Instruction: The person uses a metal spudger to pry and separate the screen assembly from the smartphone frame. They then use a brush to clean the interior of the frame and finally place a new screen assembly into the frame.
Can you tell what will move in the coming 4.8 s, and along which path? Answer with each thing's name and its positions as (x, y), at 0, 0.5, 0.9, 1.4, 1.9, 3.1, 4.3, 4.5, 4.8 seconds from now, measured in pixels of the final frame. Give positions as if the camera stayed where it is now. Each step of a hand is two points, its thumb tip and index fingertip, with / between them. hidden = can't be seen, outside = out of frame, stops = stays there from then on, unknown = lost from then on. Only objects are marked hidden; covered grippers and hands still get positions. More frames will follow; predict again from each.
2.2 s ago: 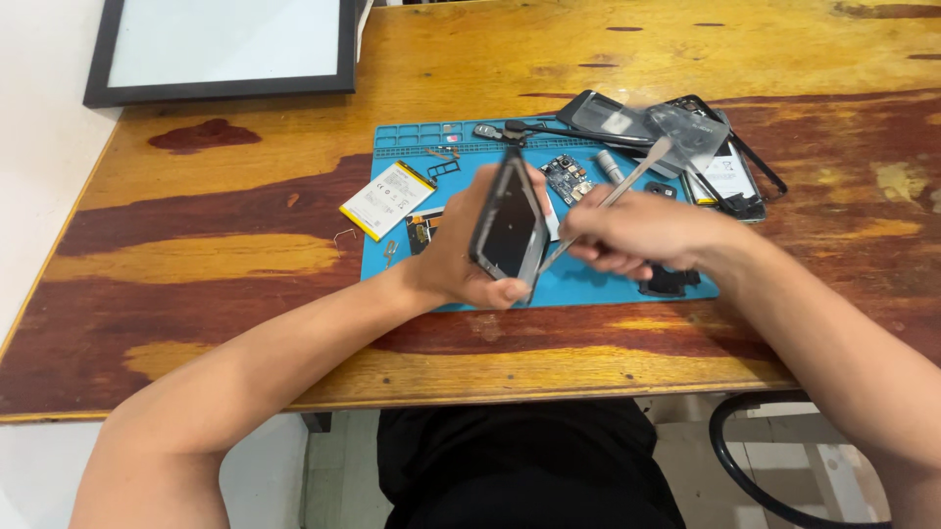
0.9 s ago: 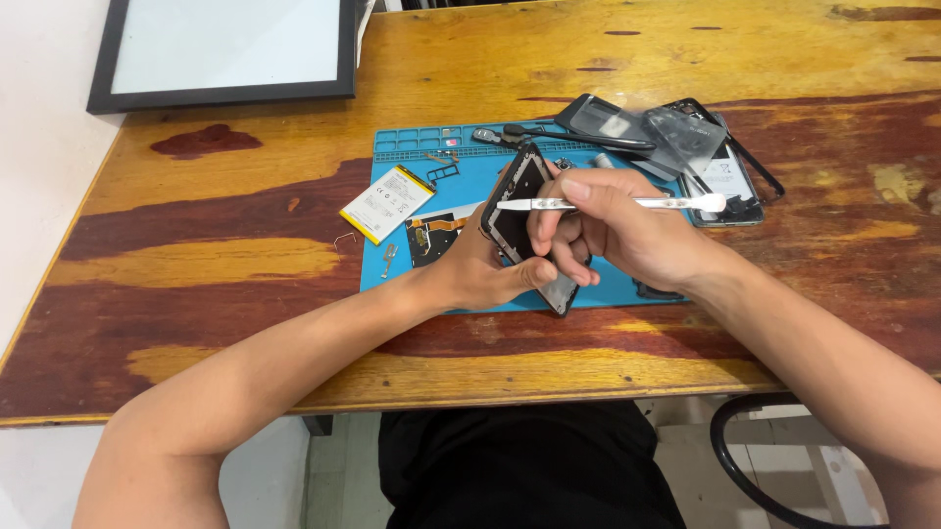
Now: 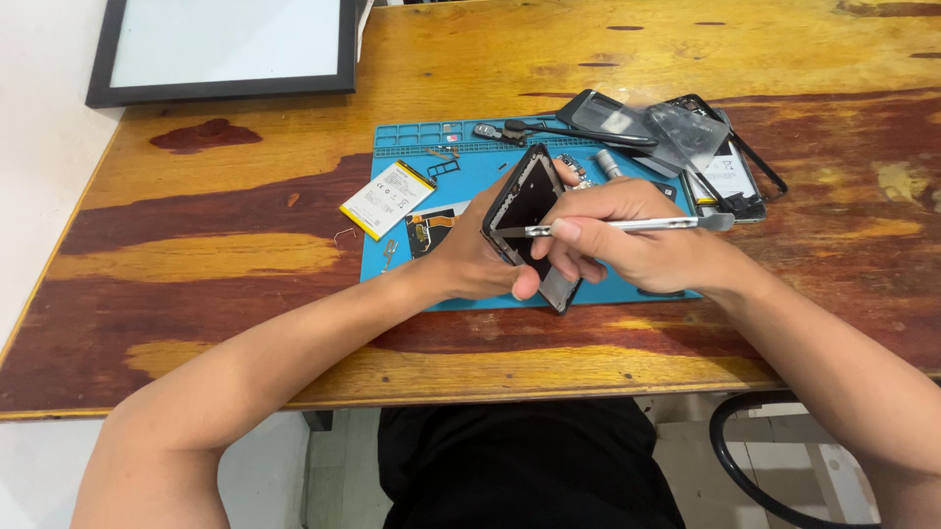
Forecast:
black and silver smartphone frame: (531, 223) (533, 223) (523, 194) (504, 190) (512, 181) (529, 214) (530, 221) stops
metal spudger: (615, 226) (624, 229) (600, 230) (571, 242) (565, 273) (615, 198) (618, 205) (619, 203) (616, 217)
left hand: (526, 295)/(569, 182) (484, 264)/(566, 180) (467, 162)/(563, 143) (438, 131)/(544, 123) (446, 131)/(556, 128) (476, 189)/(530, 175) (489, 197)/(558, 181) (489, 202)/(556, 179) (493, 200)/(550, 193)
right hand: (560, 228)/(546, 258) (560, 237)/(557, 262) (544, 223)/(549, 246) (525, 220)/(527, 257) (511, 286)/(532, 299) (617, 164)/(548, 200) (623, 178)/(548, 207) (622, 182)/(547, 211) (579, 201)/(537, 220)

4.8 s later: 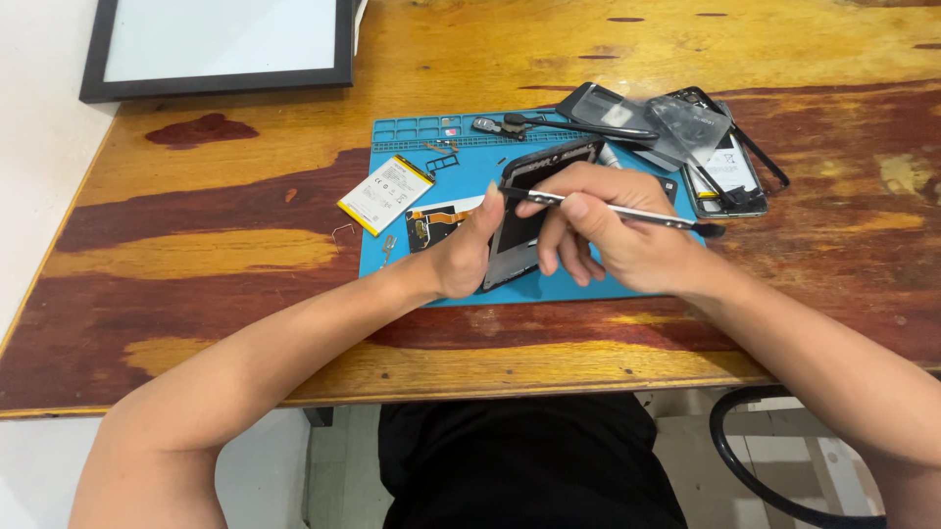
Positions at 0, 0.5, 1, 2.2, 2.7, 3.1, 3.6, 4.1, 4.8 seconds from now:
black and silver smartphone frame: (529, 215) (524, 210) (523, 208) (527, 207) (510, 193) (504, 189) (504, 184) stops
metal spudger: (612, 210) (614, 197) (613, 204) (608, 213) (568, 240) (555, 255) (558, 264) (552, 274) (550, 284)
left hand: (488, 194)/(546, 186) (478, 186)/(541, 172) (483, 186)/(544, 177) (474, 184)/(535, 175) (441, 147)/(567, 168) (440, 139)/(554, 158) (439, 130)/(553, 153) (435, 126)/(550, 151) (437, 125)/(548, 162)
right hand: (574, 194)/(532, 214) (600, 176)/(541, 195) (583, 190)/(536, 197) (557, 200)/(525, 201) (517, 224)/(500, 226) (505, 242)/(502, 251) (502, 247)/(509, 253) (501, 264)/(504, 259) (497, 284)/(515, 281)

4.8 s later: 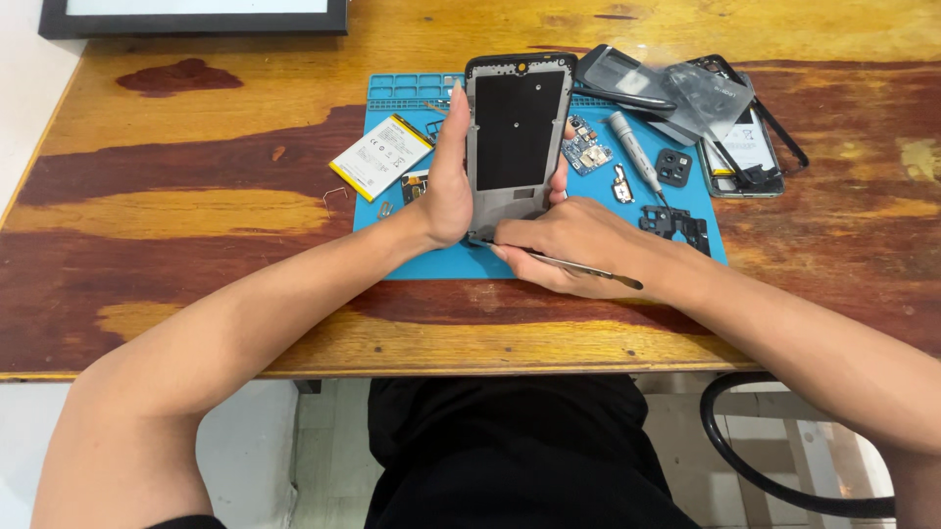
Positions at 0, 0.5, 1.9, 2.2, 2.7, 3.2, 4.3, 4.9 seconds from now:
metal spudger: (560, 263) (564, 251) (635, 211) (662, 190) (638, 142) (634, 128) (638, 134) (639, 137)
left hand: (450, 83)/(567, 132) (471, 77)/(577, 119) (469, 79)/(570, 131) (477, 96)/(558, 127) (477, 78)/(576, 130) stops
right hand: (505, 261)/(523, 259) (514, 263)/(527, 258) (586, 244)/(555, 230) (602, 223)/(572, 211) (606, 133)/(595, 86) (608, 122)/(601, 85) stops

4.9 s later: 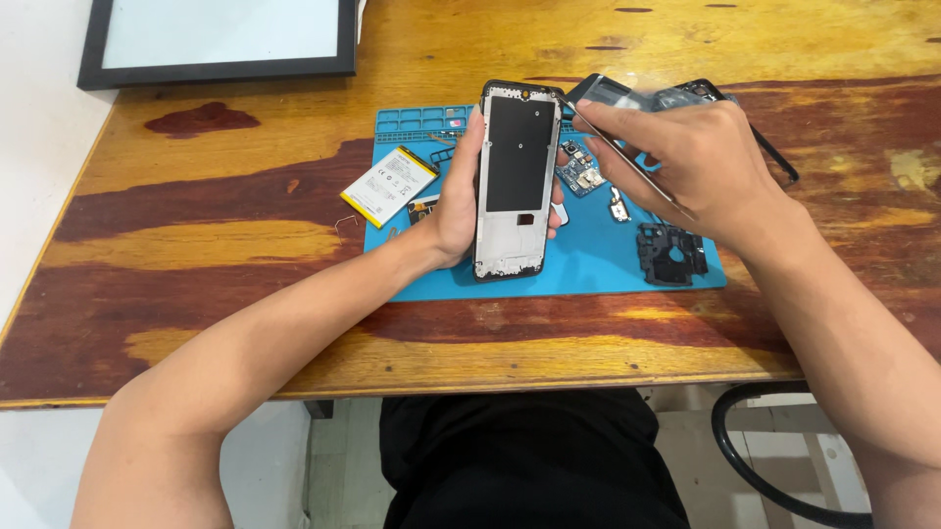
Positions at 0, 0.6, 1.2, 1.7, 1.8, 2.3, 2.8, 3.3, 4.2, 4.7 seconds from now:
metal spudger: (626, 156) (628, 152) (636, 154) (609, 162) (611, 161) (619, 172) (604, 195) (599, 202) (604, 212) (605, 220)
left hand: (470, 107)/(566, 156) (474, 115)/(559, 160) (484, 130)/(559, 161) (490, 166)/(545, 144) (490, 167)/(546, 144) (490, 160)/(543, 145) (485, 146)/(537, 147) (483, 139)/(533, 147) stops
right hand: (593, 145)/(587, 115) (594, 140)/(590, 107) (603, 134)/(594, 116) (586, 147)/(587, 143) (586, 146)/(587, 145) (593, 154)/(599, 166) (576, 179)/(591, 178) (572, 183)/(587, 185) (579, 195)/(586, 201) (572, 205)/(591, 221)

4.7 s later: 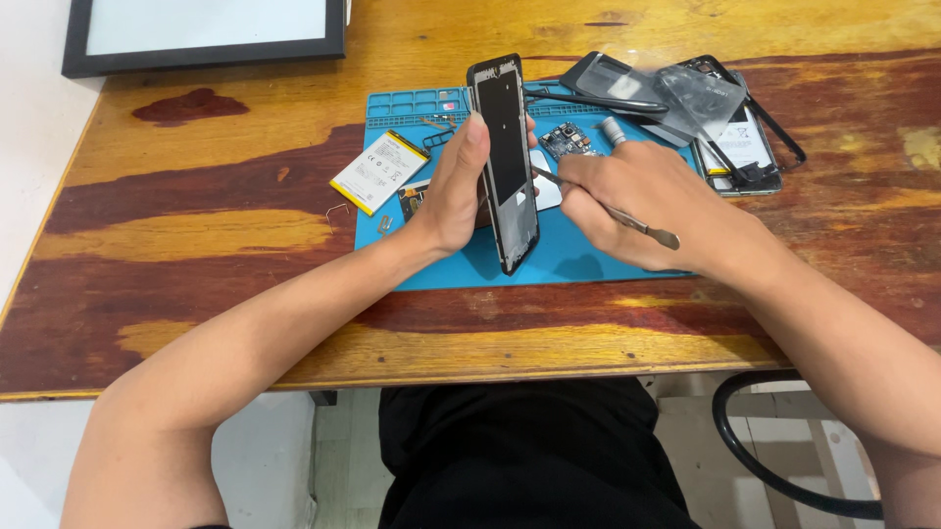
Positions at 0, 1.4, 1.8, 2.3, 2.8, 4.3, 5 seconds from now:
black and silver smartphone frame: (504, 163) (497, 163) (497, 163) (509, 171) (498, 163) (501, 169) (561, 186)
metal spudger: (603, 207) (612, 206) (613, 208) (608, 211) (638, 167) (628, 134) (618, 161)
left hand: (471, 119)/(529, 128) (457, 115)/(523, 129) (459, 114)/(524, 130) (472, 152)/(540, 144) (451, 115)/(536, 131) (473, 115)/(539, 145) (509, 140)/(541, 150)
right hand: (568, 192)/(588, 208) (571, 204)/(591, 239) (573, 208)/(601, 245) (564, 214)/(598, 252) (592, 183)/(599, 209) (583, 108)/(596, 130) (571, 129)/(587, 156)

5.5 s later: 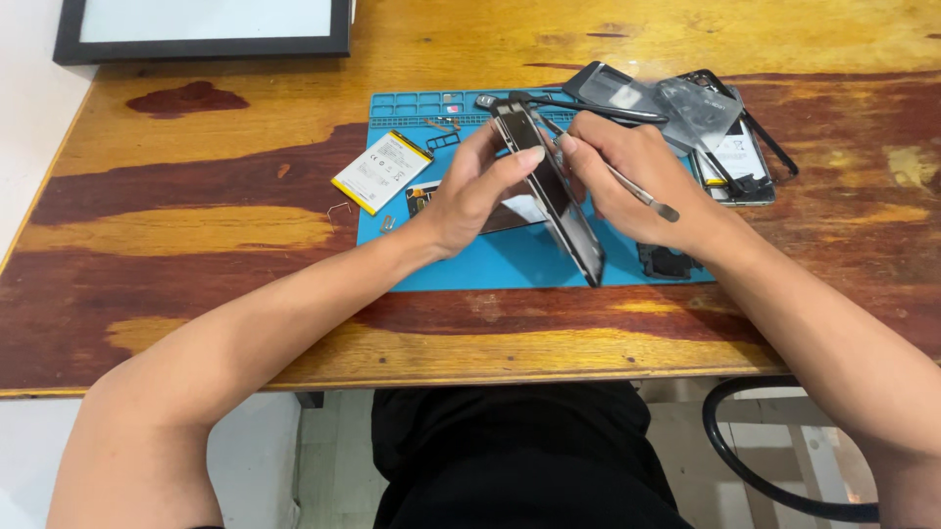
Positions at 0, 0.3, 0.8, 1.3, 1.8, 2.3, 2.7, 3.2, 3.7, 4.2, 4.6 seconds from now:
metal spudger: (606, 166) (602, 167) (629, 167) (646, 174) (658, 177) (664, 182) (666, 186) (672, 193) (673, 193) (672, 193) (679, 156)
left hand: (532, 151)/(544, 137) (533, 155)/(535, 107) (532, 164)/(543, 101) (532, 164)/(541, 109) (531, 164)/(540, 109) (530, 163)/(536, 111) (527, 163)/(534, 110) (528, 164)/(535, 112) (528, 165)/(535, 111) (530, 166)/(535, 112) (540, 179)/(547, 110)
right hand: (570, 140)/(579, 164) (566, 142)/(573, 167) (578, 149)/(599, 192) (596, 168)/(620, 208) (613, 181)/(635, 216) (619, 198)/(636, 223) (616, 205)/(628, 223) (620, 217)/(631, 234) (624, 224)/(645, 247) (623, 224)/(651, 250) (617, 168)/(635, 205)

